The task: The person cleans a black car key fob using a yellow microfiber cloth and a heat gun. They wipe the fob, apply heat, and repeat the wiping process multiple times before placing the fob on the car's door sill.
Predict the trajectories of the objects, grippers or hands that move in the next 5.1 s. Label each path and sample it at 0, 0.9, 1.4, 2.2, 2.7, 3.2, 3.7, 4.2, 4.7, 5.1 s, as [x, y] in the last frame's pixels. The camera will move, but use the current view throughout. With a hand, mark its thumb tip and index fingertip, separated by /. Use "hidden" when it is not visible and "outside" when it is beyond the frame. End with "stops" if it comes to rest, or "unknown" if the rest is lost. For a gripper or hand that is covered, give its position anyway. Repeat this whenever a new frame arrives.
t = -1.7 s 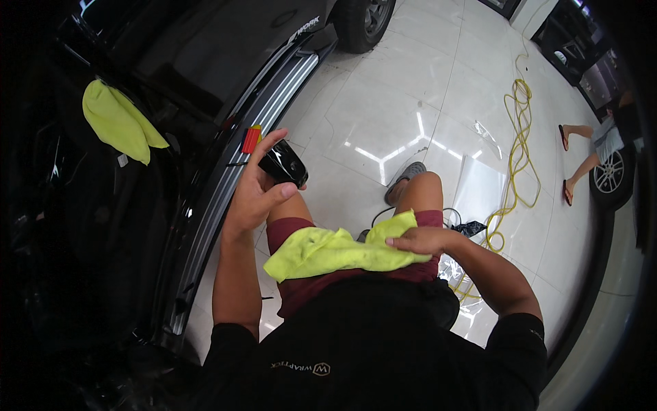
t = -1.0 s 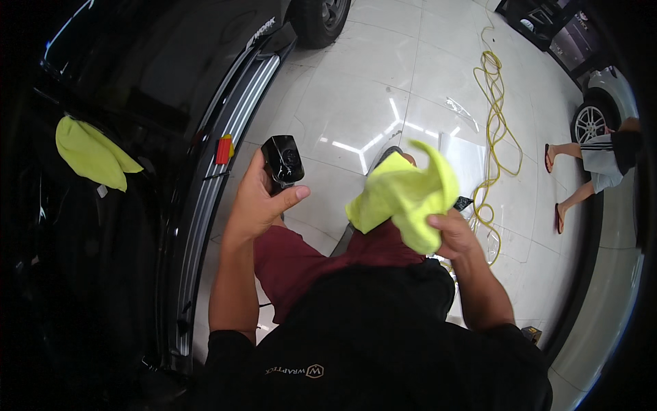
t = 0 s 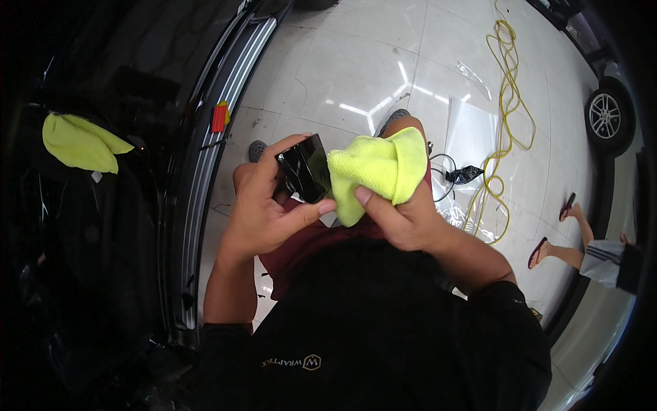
glossy black fob-like lock cover with metal shaft: [305, 170] [290, 176] [345, 131] [400, 69] [373, 60] [287, 81] [247, 125] [267, 127] [283, 130] [291, 127]
yellow microfiber cloth: [378, 171] [370, 163] [390, 196] [388, 189] stops
teal Makita heat gun: hidden hidden [436, 147] [412, 166] [416, 161] [499, 125] [482, 169] [450, 166] [467, 148] [470, 127]
left hand: [333, 207]/[309, 138] [307, 218]/[295, 150] [339, 145]/[346, 117] [409, 70]/[391, 65] [381, 72]/[368, 51] [301, 105]/[269, 53] [264, 142]/[233, 113] [282, 141]/[255, 116] [293, 146]/[264, 115] [294, 145]/[267, 110]
right hand: [356, 200]/[340, 173] [353, 185]/[340, 165] [441, 210]/[433, 193] [416, 189]/[420, 180] [416, 180]/[422, 173] [493, 146]/[488, 140] [497, 220]/[477, 175] [470, 230]/[458, 167] [489, 206]/[464, 176] [487, 179]/[464, 161]

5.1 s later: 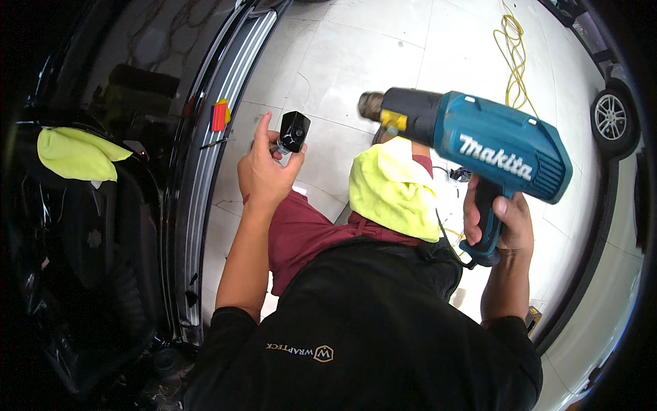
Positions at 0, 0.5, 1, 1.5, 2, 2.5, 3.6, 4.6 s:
glossy black fob-like lock cover with metal shaft: [294, 133] [293, 130] [297, 126] [335, 118] [387, 79] [424, 107] [317, 195] [324, 214]
yellow microfiber cloth: [393, 191] [393, 191] [393, 191] [393, 191] [393, 191] [393, 191] [403, 183] [380, 208]
teal Makita heat gun: [483, 146] [474, 138] [471, 132] [455, 138] [422, 165] [444, 163] stops
left hand: [297, 151]/[268, 115] [297, 150]/[266, 115] [298, 147]/[272, 110] [341, 136]/[331, 103] [388, 97]/[384, 65] [428, 118]/[427, 84] [326, 222]/[327, 171] [341, 248]/[336, 189]
right hand: [496, 204]/[473, 179] [490, 191]/[464, 177] [487, 177]/[461, 172] [455, 153]/[459, 151] [421, 179]/[424, 176] [427, 141]/[437, 100] [403, 207]/[392, 196] [351, 251]/[340, 232]

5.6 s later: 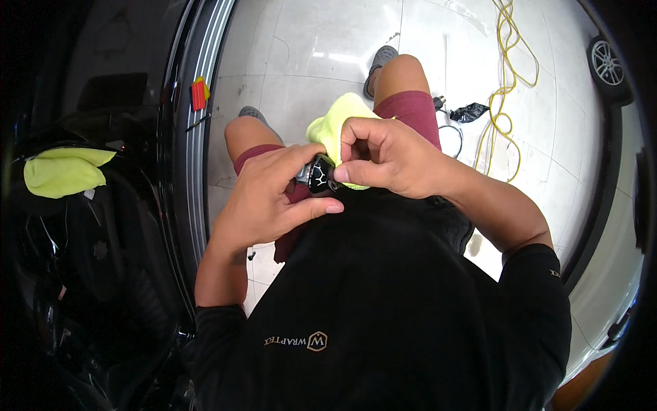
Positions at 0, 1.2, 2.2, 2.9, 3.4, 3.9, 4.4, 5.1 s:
glossy black fob-like lock cover with metal shaft: [321, 175] [306, 185] [316, 171] [314, 163] [310, 162] [315, 144] [290, 140] [293, 136]
yellow microfiber cloth: [341, 128] [347, 150] [361, 134] [343, 150] [338, 147] [333, 151] [402, 104] [365, 151]
left hand: [338, 212]/[328, 153] [323, 220]/[312, 165] [336, 195]/[320, 134] [334, 176]/[296, 126] [334, 175]/[291, 133] [320, 156]/[302, 124] [317, 148]/[275, 106] [309, 144]/[277, 102]
right hand: [337, 177]/[348, 168] [351, 198]/[330, 189] [371, 189]/[352, 173] [356, 181]/[341, 164] [352, 192]/[332, 176] [335, 182]/[321, 167] [440, 114]/[421, 88] [373, 179]/[350, 139]

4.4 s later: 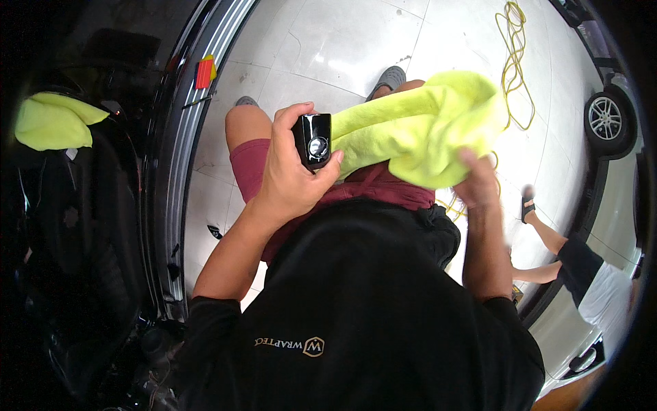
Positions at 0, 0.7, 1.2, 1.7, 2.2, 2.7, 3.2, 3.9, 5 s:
glossy black fob-like lock cover with metal shaft: [313, 140] [321, 137] [339, 141] [338, 152] [333, 144] [355, 153] [385, 81] outside [349, 95]
yellow microfiber cloth: [426, 129] [385, 166] [378, 160] [388, 155] [403, 152] [407, 150] [403, 156] [516, 135] [395, 120]
left hand: [335, 153]/[308, 103] [331, 148]/[318, 99] [332, 158]/[341, 118] [338, 177]/[353, 127] [333, 172]/[355, 117] [366, 180]/[387, 114] [379, 111]/[407, 62] [483, 50]/outside [349, 135]/[373, 82]
right hand: [458, 145]/[440, 118] [389, 193]/[373, 151] [357, 189]/[342, 168] [371, 181]/[347, 167] [414, 143]/[404, 126] [388, 179]/[377, 162] [411, 123]/[392, 122] [553, 136]/[538, 97] [370, 141]/[365, 122]

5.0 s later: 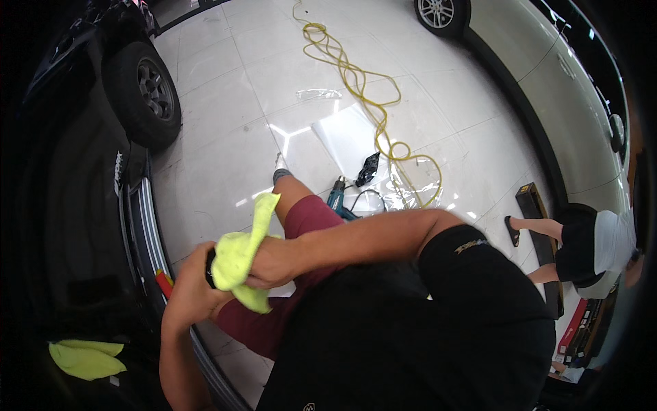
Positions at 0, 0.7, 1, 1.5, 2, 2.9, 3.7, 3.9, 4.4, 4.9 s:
glossy black fob-like lock cover with metal shaft: [211, 268] [221, 252] [235, 197] [205, 216] [154, 273] [180, 293] [172, 290] [179, 291] [193, 304] [174, 307]
yellow microfiber cloth: [242, 257] [246, 228] [256, 216] [227, 222] [230, 248] [226, 275] [250, 250] [231, 266] [242, 306] [240, 273]
left hand: [230, 286]/[216, 249] [240, 264]/[222, 212] [205, 252]/[173, 231] [215, 278]/[211, 269] [147, 273]/[150, 258] [168, 284]/[168, 272] [152, 286]/[164, 271] [162, 287]/[169, 269] [208, 303]/[188, 285] [156, 301]/[163, 287]
right hand: [240, 281]/[228, 275] [245, 263]/[237, 245] [241, 213]/[239, 205] [213, 234]/[212, 220] [242, 251]/[216, 229] [225, 291]/[201, 284] [241, 219]/[227, 217] [211, 271]/[201, 261] [212, 296]/[207, 297] [245, 298]/[219, 291]

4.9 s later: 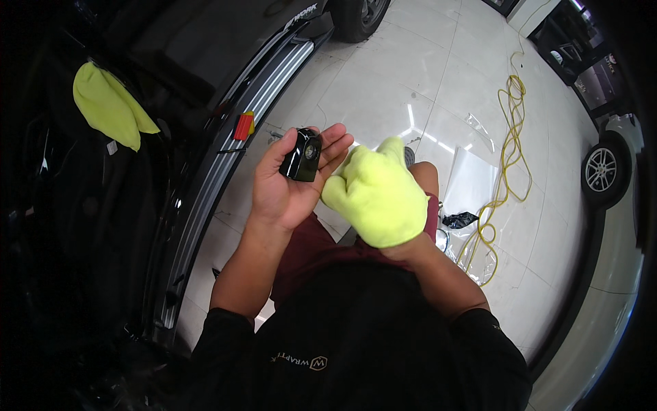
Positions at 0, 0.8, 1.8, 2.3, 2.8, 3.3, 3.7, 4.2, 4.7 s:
glossy black fob-like lock cover with metal shaft: [302, 155] [321, 161] [298, 159] [279, 176] [287, 184] [299, 178] [301, 176] [339, 182] [412, 134]
yellow microfiber cloth: [378, 195] [349, 221] [441, 179] [394, 233] [346, 253] [363, 183] [376, 195] [378, 191] [392, 177]
left hand: [289, 131]/[317, 129] [326, 158]/[331, 144] [276, 137]/[316, 131] [243, 155]/[311, 130] [283, 181]/[298, 139] [292, 156]/[312, 160] [289, 156]/[324, 156] [332, 167]/[359, 168] [361, 199]/[360, 191]
right hand: [353, 215]/[343, 188] [340, 218]/[336, 184] [463, 157]/[437, 132] [380, 221]/[366, 196] [325, 268]/[318, 245] [343, 193]/[333, 177] [370, 189]/[364, 167] [364, 193]/[361, 167] [420, 145]/[404, 133]

